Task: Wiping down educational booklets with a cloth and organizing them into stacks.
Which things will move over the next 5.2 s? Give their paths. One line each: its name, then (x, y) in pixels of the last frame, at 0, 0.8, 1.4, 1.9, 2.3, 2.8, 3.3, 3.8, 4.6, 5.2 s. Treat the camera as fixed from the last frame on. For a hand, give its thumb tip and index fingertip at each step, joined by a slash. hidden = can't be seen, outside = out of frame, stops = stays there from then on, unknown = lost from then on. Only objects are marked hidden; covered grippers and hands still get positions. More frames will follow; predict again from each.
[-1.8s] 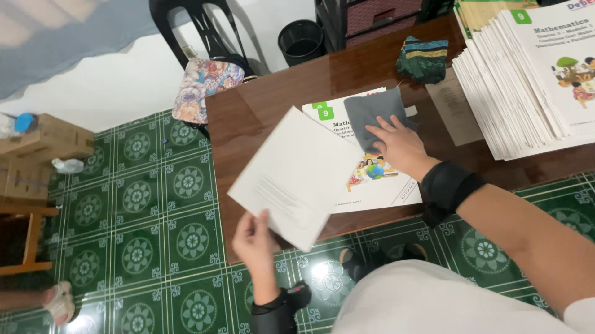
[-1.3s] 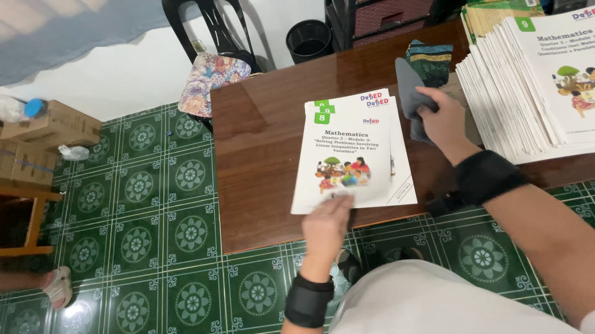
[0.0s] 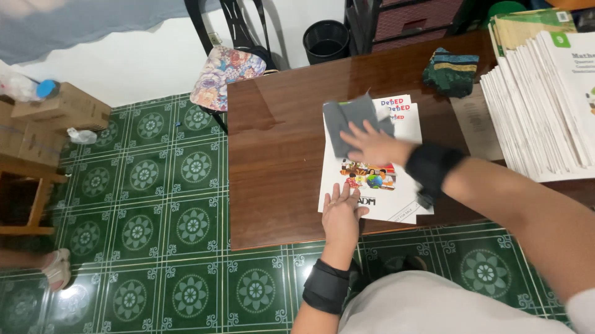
gray cloth: (355, 127) (393, 178) (409, 161) (434, 159) (434, 159) (434, 159) (434, 159) (434, 159) (434, 159) (422, 155)
grade 8 mathematics booklet: (369, 167) (370, 157) (328, 124) (380, 98) (500, 92) (590, 76) (567, 90) (561, 92) outside outside
left hand: (367, 210)/(358, 191) (346, 186)/(321, 174) (315, 175)/(302, 170) (399, 154)/(367, 131) (535, 141)/(507, 117) outside outside/(583, 98) outside/(578, 97) outside/(583, 96) (472, 161)/(457, 151)
right hand: (348, 158)/(341, 133) (395, 216)/(382, 188) (390, 187)/(388, 158) (458, 160)/(481, 110) outside outside outside outside outside (527, 168)/(513, 150)

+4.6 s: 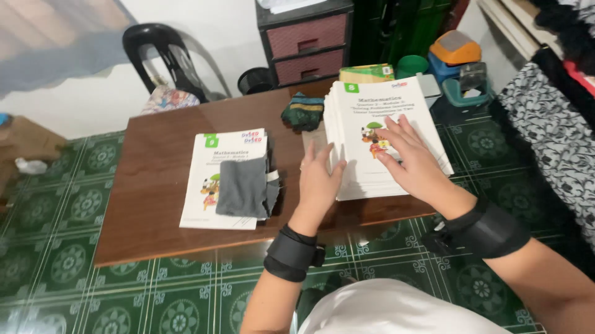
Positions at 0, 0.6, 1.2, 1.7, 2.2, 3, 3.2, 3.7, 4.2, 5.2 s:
gray cloth: (246, 187) (235, 188) (244, 195) (236, 185) (211, 158) (210, 180) (205, 168) (203, 148) (161, 117) (208, 178)
left hand: (342, 163)/(329, 143) (264, 193)/(257, 185) (222, 210)/(209, 204) (210, 198)/(204, 193) (190, 172)/(188, 170) (186, 168)/(180, 153) (193, 176)/(194, 167) (174, 172)/(175, 170) (83, 131)/(81, 123) (150, 184)/(138, 169)
right hand: (379, 156)/(378, 133) (286, 198)/(278, 184) (254, 187)/(267, 179) (246, 185)/(252, 177) (219, 150)/(219, 143) (192, 141)/(191, 142) (188, 125)/(187, 126) (190, 86)/(190, 86) (219, 71)/(215, 70) (240, 142)/(244, 133)

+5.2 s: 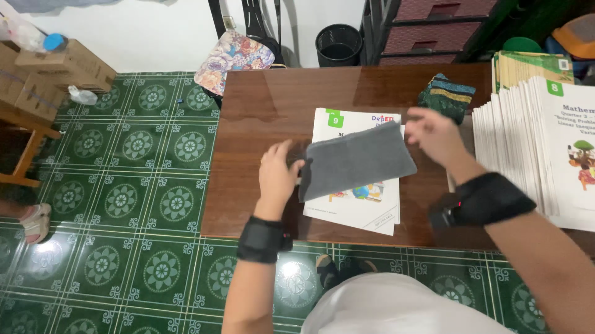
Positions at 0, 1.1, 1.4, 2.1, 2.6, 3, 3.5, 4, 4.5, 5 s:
gray cloth: (358, 161) (359, 167) (341, 168) (344, 163) (324, 149) (346, 124) (378, 155) (359, 190) (430, 186) (430, 161)
grade 9 mathematics booklet: (353, 172) (353, 172) (353, 172) (353, 168) (350, 165) (352, 167) (357, 170) (363, 170) (362, 174) (359, 147)
left hand: (300, 161)/(289, 141) (322, 187)/(312, 177) (317, 189)/(311, 179) (316, 203)/(306, 182) (310, 199)/(311, 182) (313, 200)/(310, 180) (311, 201)/(312, 180) (312, 196)/(314, 179) (364, 242)/(364, 210) (330, 202)/(324, 188)
right hand: (410, 125)/(409, 113) (392, 154)/(401, 147) (337, 204)/(332, 185) (340, 196)/(328, 173) (315, 179)/(307, 155) (331, 148)/(328, 124) (371, 184)/(363, 159) (364, 225)/(347, 200) (445, 209)/(435, 189) (445, 187)/(439, 164)

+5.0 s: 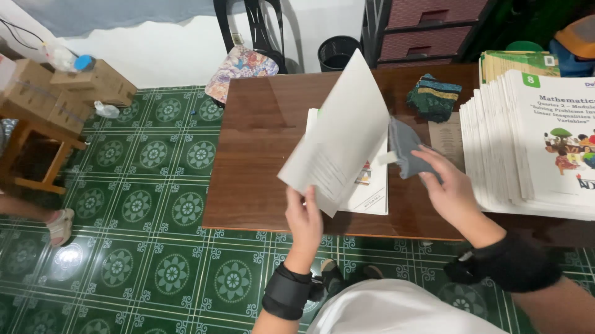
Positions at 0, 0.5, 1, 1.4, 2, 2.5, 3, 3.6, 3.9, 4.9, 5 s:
gray cloth: (407, 150) (346, 171) (329, 126) (321, 175) (357, 149) (386, 138) stops
grade 9 mathematics booklet: (338, 137) (324, 175) (323, 175) (325, 173) (250, 149) (354, 165) (354, 158) (511, 128) (567, 122) (546, 127) (544, 127)
left hand: (315, 190)/(309, 177) (300, 201)/(295, 200) (298, 201)/(293, 201) (297, 198)/(292, 197) (216, 187)/(213, 176) (356, 207)/(367, 192) (339, 185)/(330, 165) (459, 152)/(453, 136) (534, 144)/(526, 123) (530, 133)/(521, 115) (530, 133)/(523, 116)
right hand: (421, 174)/(415, 153) (339, 207)/(330, 183) (317, 156)/(309, 140) (330, 209)/(311, 192) (355, 161)/(350, 147) (392, 158)/(389, 157) (387, 184)/(386, 168) outside outside outside outside

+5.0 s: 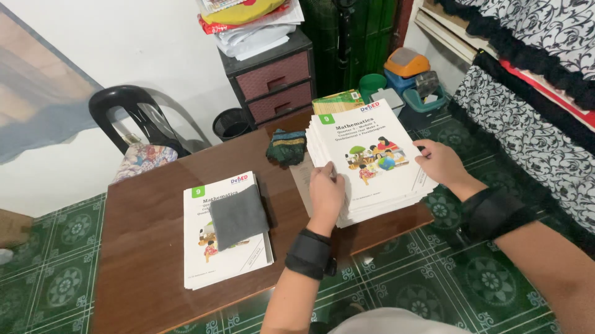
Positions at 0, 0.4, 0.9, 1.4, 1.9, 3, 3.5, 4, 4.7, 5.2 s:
gray cloth: (238, 217) (238, 217) (238, 217) (224, 230) (235, 228) (194, 212) (244, 194) (235, 257) (284, 260) (263, 241)
grade 9 mathematics booklet: (225, 230) (225, 230) (225, 230) (225, 230) (229, 238) (243, 236) (243, 236) (235, 235) (232, 235) (202, 217)
left hand: (339, 176)/(331, 163) (341, 175)/(332, 165) (308, 182)/(303, 167) (245, 220)/(239, 209) (213, 282)/(205, 269) (211, 287)/(195, 269) (211, 289)/(196, 269) (208, 287)/(193, 265) (218, 300)/(217, 280) (147, 294)/(142, 287)
right hand: (415, 159)/(415, 142) (414, 157)/(416, 141) (359, 168)/(354, 149) (271, 220)/(259, 203) (237, 257)/(225, 237) (168, 236)/(172, 214) (229, 216)/(229, 192) (230, 288)/(218, 262) (291, 277)/(278, 262) (268, 258)/(256, 240)

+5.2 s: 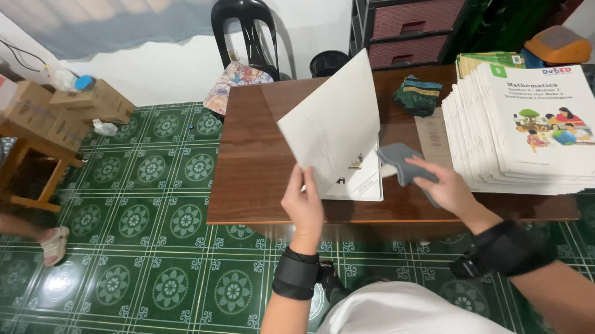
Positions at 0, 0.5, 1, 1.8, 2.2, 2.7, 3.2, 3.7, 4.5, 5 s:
gray cloth: (406, 165) (340, 152) (323, 163) (324, 174) (357, 145) (360, 138) stops
grade 9 mathematics booklet: (335, 127) (310, 164) (308, 160) (312, 157) (300, 168) (276, 129) (348, 153) (374, 139) (567, 141) outside
left hand: (308, 170)/(301, 163) (295, 190)/(297, 199) (298, 193)/(298, 203) (297, 192)/(299, 199) (279, 204)/(279, 205) (253, 184)/(249, 178) (336, 197)/(336, 187) (337, 178)/(316, 158) (500, 162)/(492, 145) (543, 124)/(526, 108)
right hand: (415, 181)/(408, 160) (346, 170)/(337, 149) (305, 187)/(298, 174) (312, 204)/(303, 190) (335, 162)/(333, 149) (344, 135)/(340, 134) (385, 150)/(377, 155) (395, 152)/(392, 134) outside outside

